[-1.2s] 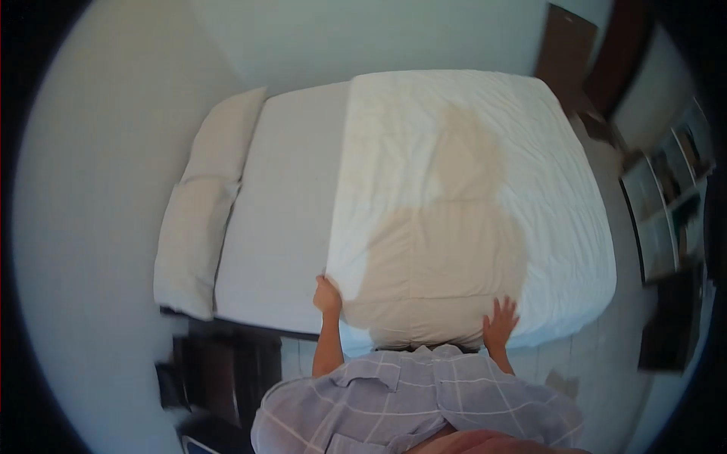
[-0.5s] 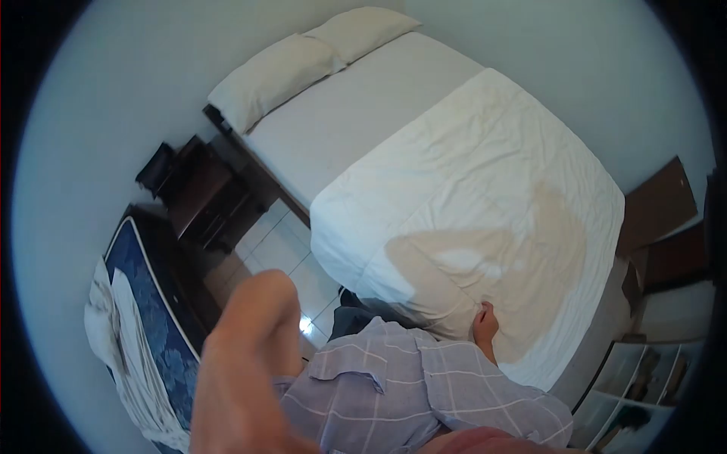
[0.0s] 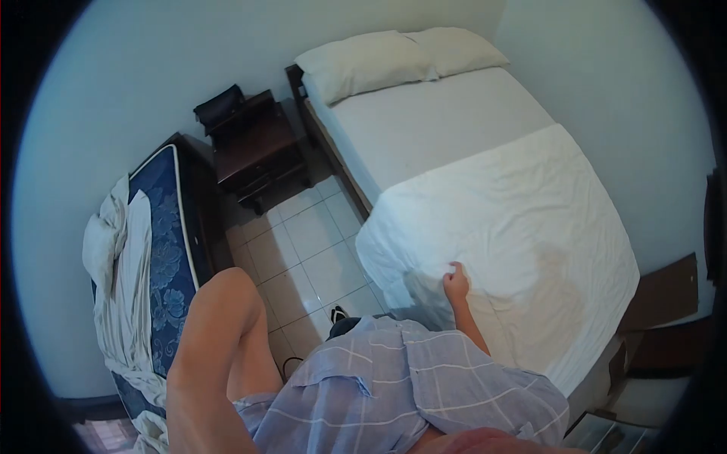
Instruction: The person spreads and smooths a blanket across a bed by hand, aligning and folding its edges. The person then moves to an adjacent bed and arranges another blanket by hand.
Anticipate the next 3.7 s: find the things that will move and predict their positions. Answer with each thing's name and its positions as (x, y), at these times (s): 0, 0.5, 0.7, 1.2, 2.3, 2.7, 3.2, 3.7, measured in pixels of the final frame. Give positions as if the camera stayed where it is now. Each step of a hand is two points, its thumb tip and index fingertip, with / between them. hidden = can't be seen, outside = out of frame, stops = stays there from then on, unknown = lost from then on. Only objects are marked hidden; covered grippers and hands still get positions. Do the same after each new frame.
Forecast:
crumpled white duvet: (150, 435) (150, 435) (150, 435) (150, 435) (150, 435) (150, 435) (150, 435) outside
right hand: (450, 275)/(453, 265) (445, 268)/(453, 263) (443, 269)/(451, 264) (447, 262)/(453, 256) (361, 369)/(356, 363) (363, 408)/(364, 405) (330, 422)/(330, 418) outside

